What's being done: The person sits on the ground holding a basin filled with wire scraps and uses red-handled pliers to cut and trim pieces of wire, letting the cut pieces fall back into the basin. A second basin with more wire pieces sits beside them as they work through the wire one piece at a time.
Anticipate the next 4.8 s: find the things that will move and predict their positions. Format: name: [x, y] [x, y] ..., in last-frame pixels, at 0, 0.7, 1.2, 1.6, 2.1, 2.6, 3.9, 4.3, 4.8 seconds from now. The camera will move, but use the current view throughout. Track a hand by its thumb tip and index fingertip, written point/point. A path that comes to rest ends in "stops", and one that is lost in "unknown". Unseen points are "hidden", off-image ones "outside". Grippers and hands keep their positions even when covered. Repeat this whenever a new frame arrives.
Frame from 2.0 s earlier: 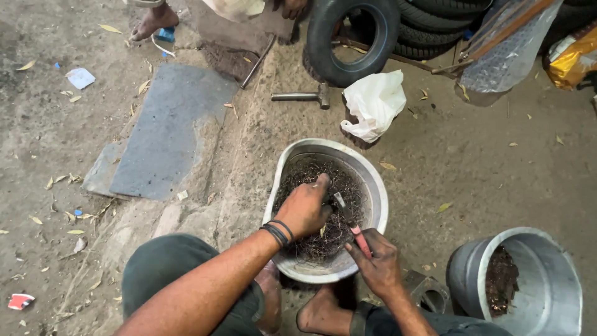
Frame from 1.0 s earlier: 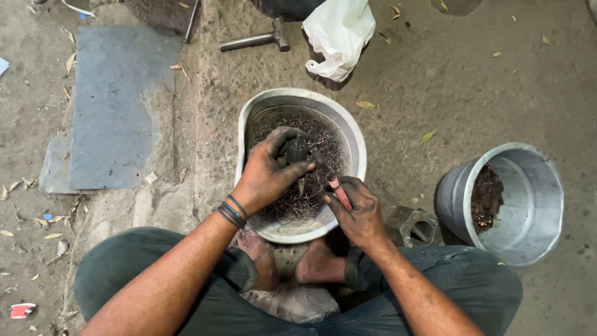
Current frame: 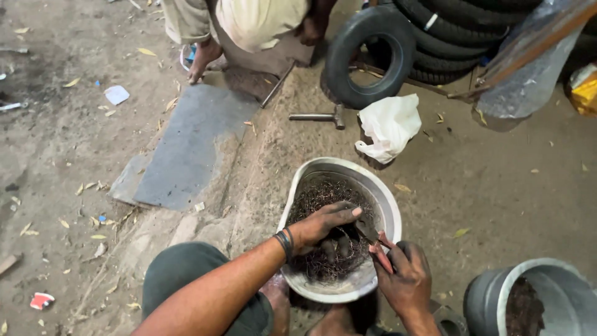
red-handled pliers: [375, 244] [357, 293] [346, 267] [364, 263] [365, 258] [354, 270] [369, 245] [365, 248] [371, 256]
small dark motor armature with shaft: [341, 231] [341, 243] [326, 222] [339, 231] [333, 226] [332, 219] [343, 208] [341, 210] [354, 209]
left hand: [354, 215]/[358, 211] [360, 217]/[358, 225] [341, 197]/[351, 207] [341, 206]/[353, 218] [344, 196]/[355, 205] [350, 197]/[362, 206] [367, 225]/[355, 184] [369, 220]/[351, 180] [366, 232]/[376, 186]
right hand: [375, 252]/[383, 237] [350, 318]/[348, 299] [350, 302]/[338, 292] [355, 283]/[365, 256] [362, 276]/[372, 252] [367, 302]/[345, 293] [361, 265]/[371, 246] [356, 264]/[366, 252] [381, 280]/[357, 260]

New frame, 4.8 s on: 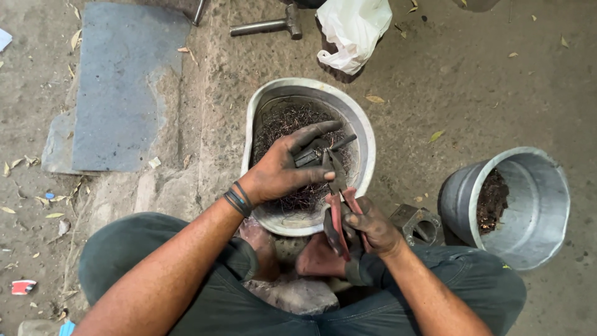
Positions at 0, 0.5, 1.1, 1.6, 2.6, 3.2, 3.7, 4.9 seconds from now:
red-handled pliers: [340, 196] [343, 179] [349, 180] [344, 178] [357, 172] [350, 177] [344, 177] [330, 182]
left hand: [328, 179]/[334, 126] [312, 169]/[318, 141] [323, 168]/[320, 139] [319, 159]/[317, 131] [325, 170]/[321, 149] [330, 164]/[329, 152] [313, 161]/[315, 131] [316, 169]/[301, 136]
right hand: [350, 219]/[327, 201] [339, 200]/[338, 200] [344, 196]/[350, 187] [337, 196]/[344, 180] [349, 190]/[356, 184] [344, 195]/[354, 191] [338, 196]/[344, 188] [325, 199]/[331, 186]

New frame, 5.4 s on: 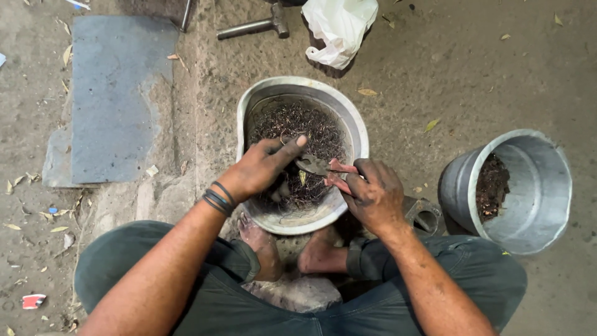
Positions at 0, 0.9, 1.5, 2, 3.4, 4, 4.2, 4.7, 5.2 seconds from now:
red-handled pliers: [332, 172] [331, 166] [326, 168] [345, 154] [333, 164] [341, 171] [342, 171] [340, 174] [336, 190]
small dark motor armature with shaft: [285, 163] [291, 127] [301, 151] [292, 137] [285, 135] [300, 151] [300, 155] [305, 146] [293, 156]
left hand: [301, 141]/[295, 167] [256, 99]/[300, 114] [311, 153]/[302, 124] [296, 127]/[294, 123] [307, 149]/[302, 126] [311, 167]/[310, 129] [311, 168]/[301, 132] [319, 149]/[298, 131] [319, 176]/[304, 151]
right hand: [336, 186]/[347, 174] [330, 187]/[326, 190] [325, 186]/[331, 169] [341, 177]/[338, 176] [331, 194]/[326, 182] [342, 194]/[342, 169] [346, 191]/[347, 175] [339, 192]/[346, 177] [337, 212]/[333, 200]

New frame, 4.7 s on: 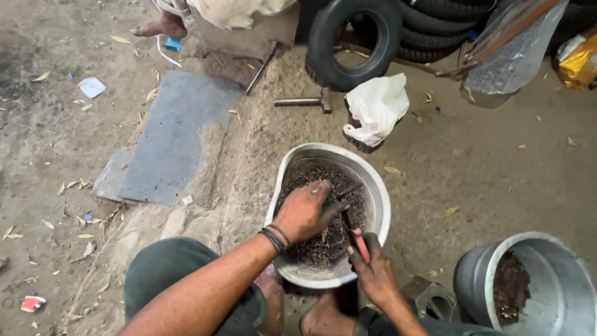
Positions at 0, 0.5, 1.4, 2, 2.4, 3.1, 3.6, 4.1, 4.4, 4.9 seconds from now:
red-handled pliers: [354, 233] [349, 246] [344, 247] [356, 238] [361, 230] [341, 239] [360, 231] [370, 230] [365, 229] [361, 227]
small dark motor armature with shaft: [331, 202] [320, 207] [320, 212] [332, 205] [330, 194] [318, 192] [331, 198] [343, 206] [336, 195] [328, 196]
left hand: [343, 206]/[327, 188] [339, 229]/[330, 205] [319, 183]/[346, 204] [335, 194]/[345, 189] [335, 188]/[338, 186] [322, 187]/[321, 182] [336, 201]/[338, 192] [340, 198]/[350, 193] [336, 192]/[340, 184] [338, 198]/[334, 189]
right hand: [352, 250]/[360, 237] [348, 266]/[346, 256] [343, 270]/[338, 254] [353, 259]/[358, 255] [358, 251]/[362, 241] [338, 262]/[342, 243] [358, 248]/[364, 230] [365, 248]/[371, 240] [363, 249]/[368, 228] [359, 246]/[366, 228]

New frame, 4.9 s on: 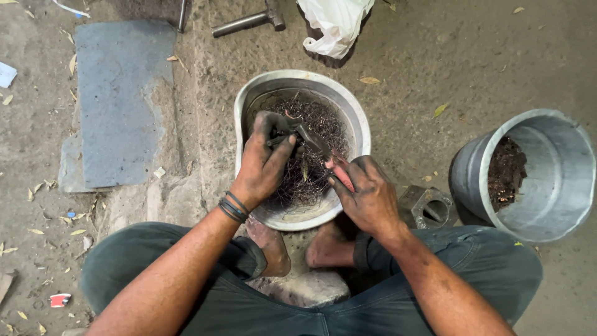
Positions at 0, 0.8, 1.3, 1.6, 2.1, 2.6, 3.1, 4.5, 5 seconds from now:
red-handled pliers: [331, 162] [310, 179] [327, 158] [320, 164] [316, 183] [323, 176] [333, 159] [339, 173] [330, 173]
small dark motor armature with shaft: [280, 138] [273, 140] [283, 130] [282, 135] [266, 141] [273, 139] [278, 129] [289, 169] [276, 126]
left hand: [292, 138]/[285, 129] [245, 110]/[295, 127] [257, 114]/[292, 121] [271, 126]/[288, 125] [242, 108]/[284, 129] [273, 122]/[281, 115] [275, 124]/[280, 123] [303, 132]/[315, 158] [294, 126]/[281, 117]
right hand: [333, 183]/[337, 162] [319, 201]/[300, 190] [327, 179]/[324, 180] [322, 186]/[324, 166] [334, 204]/[306, 197] [333, 203]/[313, 183] [337, 183]/[326, 172] [343, 185]/[345, 167] [322, 189]/[326, 169]

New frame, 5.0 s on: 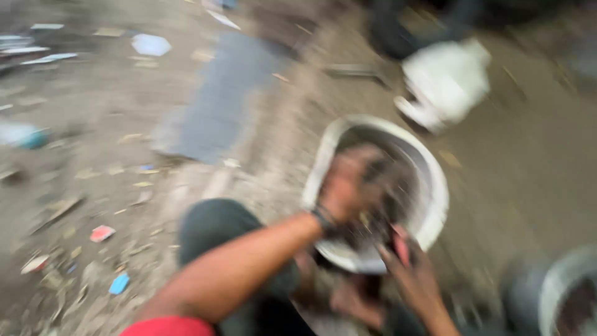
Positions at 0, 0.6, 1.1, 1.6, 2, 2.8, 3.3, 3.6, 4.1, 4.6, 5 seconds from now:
red-handled pliers: [396, 231] [397, 186] [401, 214] [416, 226] [409, 218] [402, 205] [393, 220] [402, 227] [413, 217] [390, 224] [383, 223]
small dark motor armature with shaft: [375, 173] [368, 161] [358, 148] [378, 180] [354, 161] [369, 176] [373, 183] [380, 187] [383, 182] [362, 172] [357, 149]
left hand: [393, 180]/[382, 167] [385, 158]/[368, 145] [362, 137]/[372, 123] [381, 162]/[386, 155] [371, 137]/[371, 135] [375, 154]/[380, 161] [382, 161]/[391, 169] [387, 170]/[400, 178] [392, 197]/[400, 175] [376, 178]/[366, 160] [364, 135]/[366, 134]
right hand: [383, 244]/[392, 226] [354, 198]/[365, 185] [386, 230]/[393, 224] [405, 236]/[417, 221] [401, 234]/[411, 216] [395, 222]/[404, 206] [393, 241]/[382, 223] [409, 248]/[389, 230] [418, 240]/[397, 220] [391, 252]/[379, 237] [379, 251]/[383, 246]

